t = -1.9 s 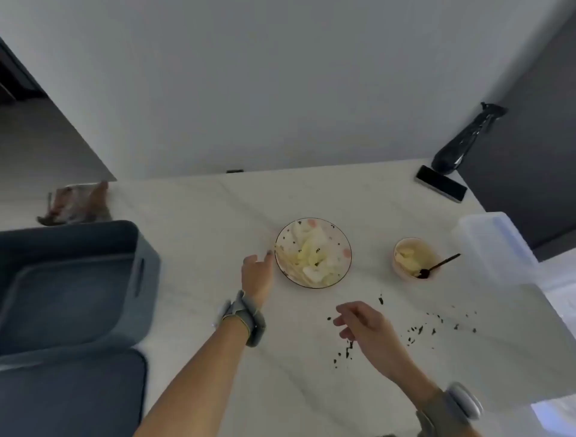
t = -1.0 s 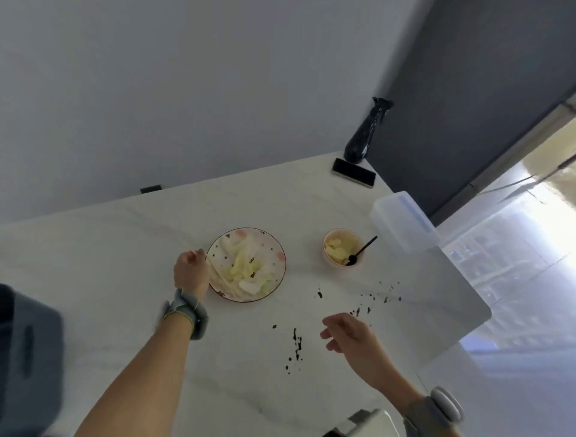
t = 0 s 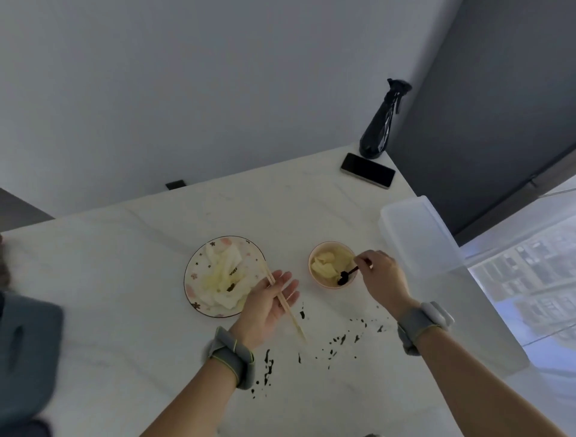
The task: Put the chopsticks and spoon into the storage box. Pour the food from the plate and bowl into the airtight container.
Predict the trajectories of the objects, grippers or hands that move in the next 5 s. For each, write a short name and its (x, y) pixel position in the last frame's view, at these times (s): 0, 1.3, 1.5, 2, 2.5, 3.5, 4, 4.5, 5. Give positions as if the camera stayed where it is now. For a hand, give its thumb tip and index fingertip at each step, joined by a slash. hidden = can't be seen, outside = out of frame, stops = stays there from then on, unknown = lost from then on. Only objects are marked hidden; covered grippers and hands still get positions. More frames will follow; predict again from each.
pair of wooden chopsticks: (284, 302) outside outside outside (20, 368) hidden hidden hidden hidden
black spoon: (352, 272) outside outside outside outside hidden hidden hidden hidden
clear plastic container: (419, 240) (419, 240) (419, 240) (419, 240) (419, 240) (419, 240) (419, 240) (413, 233) (324, 245)
clear plastic lid: (423, 235) (423, 235) (423, 235) (423, 235) (423, 235) (423, 235) (423, 235) (416, 229) (344, 241)
left hand: (286, 281)/(286, 274) outside outside (18, 346)/(7, 346) (34, 359)/(41, 345) (249, 301)/(251, 295) (320, 273)/(316, 271) (330, 266)/(329, 263) (329, 246)/(334, 241)
right hand: (361, 257)/(357, 263) (98, 359)/(84, 368) outside outside outside (287, 330)/(281, 333) (381, 250)/(428, 222) (394, 261)/(426, 226) (334, 287)/(358, 237)

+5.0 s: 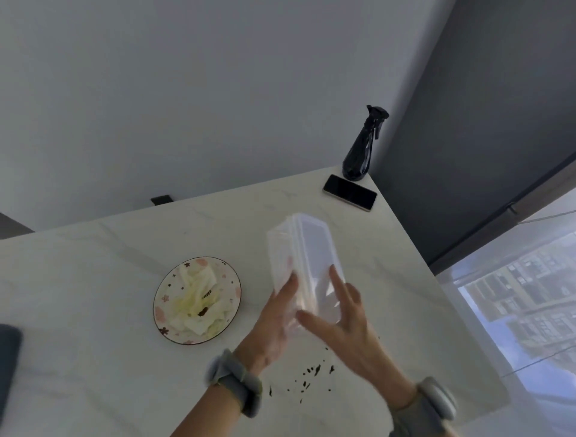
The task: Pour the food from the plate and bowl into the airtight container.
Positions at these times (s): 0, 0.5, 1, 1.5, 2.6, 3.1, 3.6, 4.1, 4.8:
patterned plate: (197, 300) (197, 300) (197, 300) (197, 300) (197, 300) (196, 297) (99, 362) outside outside
clear plastic container: (293, 273) (75, 399) outside outside outside outside stops
clear plastic lid: (316, 268) (121, 371) (17, 419) (70, 346) hidden hidden hidden hidden (80, 364)
pale cabbage pieces: (196, 300) (196, 300) (196, 300) (196, 300) (196, 300) (191, 301) (82, 374) outside outside
left hand: (298, 274)/(306, 267) (84, 386)/(133, 361) outside/(35, 425) outside outside outside (4, 395)/(60, 375) outside outside
right hand: (297, 320)/(329, 265) outside/(143, 356) outside/(54, 412) (24, 386)/(108, 336) (227, 309)/(240, 314) (231, 312)/(231, 315) (158, 347)/(159, 362) (52, 394)/(53, 377) outside

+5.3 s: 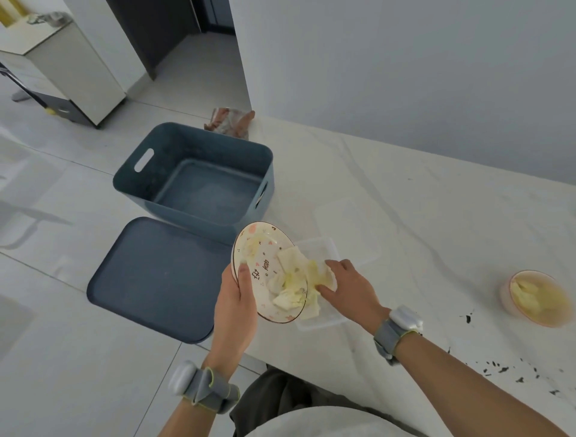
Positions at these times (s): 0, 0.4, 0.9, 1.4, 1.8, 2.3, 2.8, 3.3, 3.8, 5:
patterned plate: (269, 272) (264, 270) (262, 276) (258, 277) (272, 281) (265, 280) (256, 266) (431, 231) (463, 235) (463, 241)
small pink bowl: (537, 298) (537, 298) (537, 298) (537, 298) (537, 298) (537, 298) (537, 298) (537, 298) (536, 299) (377, 260)
pale cabbage pieces: (300, 281) (300, 273) (300, 276) (309, 283) (318, 270) stops
yellow food slices: (531, 296) (531, 296) (531, 296) (531, 296) (531, 296) (531, 296) (531, 296) (531, 296) (531, 296) (374, 259)
left hand: (244, 264)/(246, 261) (237, 262)/(238, 256) (234, 262)/(238, 259) (229, 259)/(233, 259) (243, 254)/(253, 259) (245, 252)/(247, 254) (218, 243)/(234, 248) (403, 236)/(405, 230) (439, 248)/(440, 236) (361, 250)/(354, 250)
right hand: (318, 283)/(326, 262) (281, 297)/(284, 277) (295, 287)/(298, 253) (308, 282)/(310, 258) (266, 252)/(268, 251) (284, 267)/(290, 251) (310, 259)/(305, 276) (511, 295)/(504, 296) (546, 315)/(542, 325) (402, 262)/(397, 270)

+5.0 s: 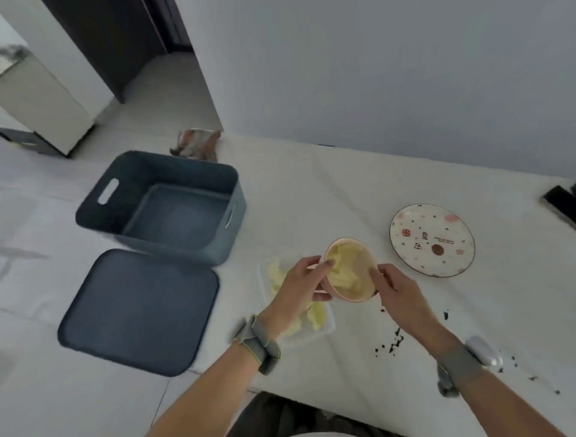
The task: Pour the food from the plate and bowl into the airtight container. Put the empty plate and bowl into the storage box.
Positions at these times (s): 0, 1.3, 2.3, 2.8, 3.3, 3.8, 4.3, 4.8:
small pink bowl: (350, 270) (268, 288) (258, 287) (260, 266) (409, 258) (442, 236) (440, 236) (438, 242)
yellow food slices: (346, 269) (274, 298) (289, 323) (292, 309) stops
left hand: (332, 262)/(327, 262) (263, 274)/(255, 273) (261, 281)/(248, 264) (252, 259)/(240, 247) (391, 242)/(390, 244) (414, 222)/(408, 214) (398, 232)/(396, 232) (394, 233)/(405, 232)
right hand: (374, 270)/(369, 278) (279, 304)/(276, 284) (273, 290)/(272, 289) (288, 303)/(292, 300) (432, 270)/(422, 278) (468, 247)/(463, 255) (463, 244)/(459, 256) (475, 264)/(471, 255)

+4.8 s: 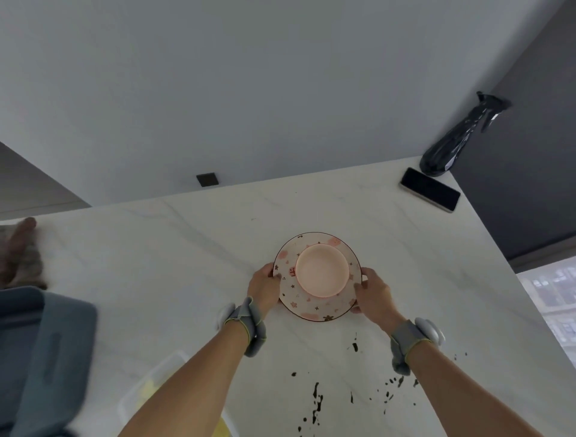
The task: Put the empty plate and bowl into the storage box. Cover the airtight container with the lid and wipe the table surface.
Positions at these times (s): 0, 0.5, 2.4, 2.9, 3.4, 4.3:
patterned plate: (317, 277) (241, 306) (4, 366) outside stops
small pink bowl: (322, 270) (246, 293) outside outside stops
clear plastic container: (173, 404) (173, 404) (173, 404) (173, 404) (190, 425) (181, 425)
pale cabbage pieces: (157, 390) (157, 390) (157, 390) (157, 390) (179, 420) (167, 425)
left hand: (278, 279)/(288, 274) (176, 323)/(187, 306) outside outside (129, 411)/(142, 385) outside
right hand: (359, 284)/(355, 273) (294, 309)/(288, 288) (18, 365)/(44, 346) (102, 289)/(97, 287) (233, 329)/(254, 314) (218, 340)/(238, 332)

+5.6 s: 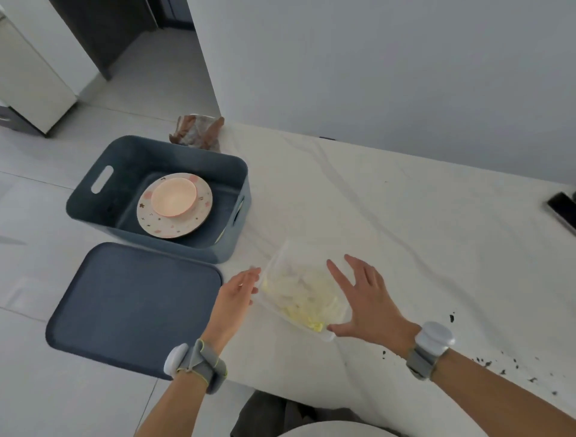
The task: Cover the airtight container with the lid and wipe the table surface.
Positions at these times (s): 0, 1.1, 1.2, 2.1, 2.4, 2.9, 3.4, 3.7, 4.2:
clear plastic container: (301, 296) (304, 298) (306, 297) (306, 297) (307, 294) (312, 289) (312, 289) (303, 286) (323, 248)
clear plastic lid: (306, 284) (307, 290) (309, 289) (306, 292) (307, 293) (311, 295) (312, 286) (306, 283) (328, 244)
pale cabbage pieces: (297, 293) (297, 294) (301, 293) (300, 292) (302, 289) (319, 286) (319, 286) (297, 282) (317, 245)
yellow food slices: (309, 313) (313, 312) (317, 309) (319, 305) (320, 303) (324, 299) (324, 299) (318, 292) (337, 256)
left hand: (253, 273)/(261, 270) (258, 287)/(258, 281) (262, 289)/(260, 280) (274, 245)/(275, 259) (282, 246)/(276, 263) (317, 286)/(312, 261) (315, 281)/(311, 253) (269, 274)/(252, 267) (282, 236)/(283, 237)
right hand: (327, 330)/(332, 261) (325, 314)/(357, 286) (335, 325)/(346, 329) (355, 271)/(353, 287) (349, 267)/(354, 284) (346, 266)/(353, 272) (327, 278)/(345, 255) (334, 291)/(349, 284) (355, 260)/(358, 263)

